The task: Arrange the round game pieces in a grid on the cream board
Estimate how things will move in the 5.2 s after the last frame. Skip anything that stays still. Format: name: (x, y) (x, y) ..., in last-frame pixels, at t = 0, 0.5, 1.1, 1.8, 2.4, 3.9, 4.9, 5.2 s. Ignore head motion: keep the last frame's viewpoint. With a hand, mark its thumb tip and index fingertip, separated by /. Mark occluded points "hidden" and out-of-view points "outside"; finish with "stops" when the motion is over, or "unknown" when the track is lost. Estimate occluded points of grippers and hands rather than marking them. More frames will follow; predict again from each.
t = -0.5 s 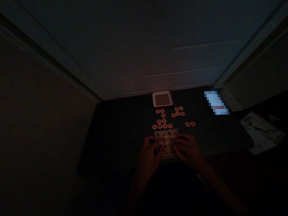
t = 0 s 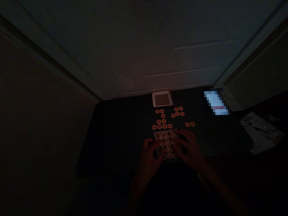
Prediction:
left hand: (163, 150)/(163, 142) (163, 151)/(163, 142) (163, 150)/(163, 141) (163, 147)/(163, 137) (162, 147)/(160, 135) (149, 135)/(145, 129) (161, 128)/(162, 129) (160, 128)/(161, 129)

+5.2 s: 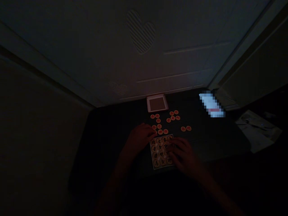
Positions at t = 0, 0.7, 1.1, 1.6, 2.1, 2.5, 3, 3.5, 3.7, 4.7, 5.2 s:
round game piece with red character: (155, 132) (154, 132) (154, 133) (151, 135) (151, 138) (152, 137) (151, 138) (153, 142) stops
left hand: (156, 134)/(157, 135) (154, 132)/(153, 132) (154, 132)/(153, 131) (152, 138)/(151, 131) (153, 142)/(153, 137) (152, 139)/(153, 137) (151, 141)/(152, 136) (154, 145)/(154, 143) (155, 146)/(156, 144) (153, 143)/(154, 142) (153, 146)/(153, 142)
right hand: (172, 154)/(167, 149) (170, 157)/(164, 146) (168, 160)/(163, 147) (169, 158)/(162, 146) (169, 158)/(163, 147) (171, 157)/(166, 146) (172, 156)/(167, 147) (171, 156)/(167, 146) (170, 155)/(165, 146) (169, 156)/(164, 147) (168, 160)/(165, 148)

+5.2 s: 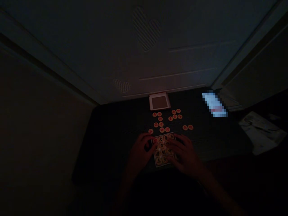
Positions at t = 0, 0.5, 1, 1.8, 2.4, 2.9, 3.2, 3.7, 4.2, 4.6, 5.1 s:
round game piece with red character: (180, 116) (180, 116) (180, 116) (180, 116) (180, 116) (180, 117) (179, 126) (177, 129) (178, 128) (177, 127) (158, 144)
right hand: (170, 158)/(166, 146) (170, 158)/(166, 147) (171, 157)/(167, 146) (172, 156)/(168, 147) (184, 123)/(183, 119) (180, 119)/(180, 119) (181, 119)/(181, 115) (179, 131)/(178, 129) (178, 130)/(177, 128) (177, 129)/(176, 127) (162, 146)/(155, 143)

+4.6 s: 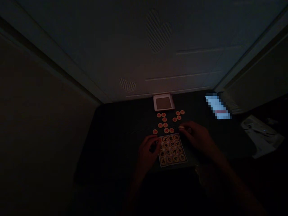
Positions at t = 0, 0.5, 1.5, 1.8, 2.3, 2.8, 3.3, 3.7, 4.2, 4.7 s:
round game piece with red character: (181, 128) (163, 144) (162, 148) stops
left hand: (159, 142)/(160, 140) (157, 142)/(161, 140) (157, 142)/(161, 140) (157, 142)/(160, 139) (157, 142)/(160, 140) (156, 141)/(158, 140) (156, 141)/(157, 140) (156, 141)/(157, 141) (152, 139)/(154, 137) (153, 135)/(157, 133)
right hand: (181, 130)/(180, 128) (166, 146)/(160, 143) (163, 152)/(161, 151) (163, 150)/(160, 149) (165, 150)/(161, 149) (174, 143)/(171, 141) (183, 145)/(181, 143) (182, 146)/(180, 144) (183, 144)/(181, 143) (184, 143)/(181, 142)

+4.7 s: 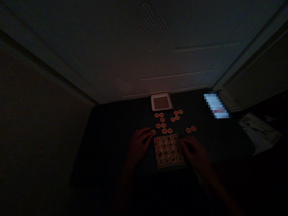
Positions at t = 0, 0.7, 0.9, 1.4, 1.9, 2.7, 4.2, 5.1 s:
round game piece with red character: (170, 131) (171, 129) (175, 127) (177, 126) (178, 130) (179, 136) stops
left hand: (151, 136)/(155, 134) (149, 137)/(152, 134) (149, 136)/(152, 134) (148, 136)/(151, 133) (148, 135)/(151, 134) (148, 141)/(150, 139) (151, 145)/(152, 143) (151, 146)/(154, 143)
right hand: (183, 144)/(180, 142) (172, 128)/(174, 129) (175, 126)/(176, 127) (178, 128)/(175, 127) (178, 132)/(176, 130) (181, 136)/(180, 135) stops

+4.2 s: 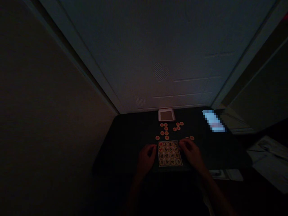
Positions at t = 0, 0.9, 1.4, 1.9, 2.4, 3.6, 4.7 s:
round game piece with red character: (181, 142) (181, 143) (182, 142) (182, 142) (182, 143) (165, 153) (164, 155)
right hand: (181, 143)/(180, 143) (180, 144)/(179, 143) (181, 143)/(180, 142) (181, 143)/(181, 142) (181, 144)/(180, 143) (168, 154)/(165, 153) (165, 157)/(163, 158)

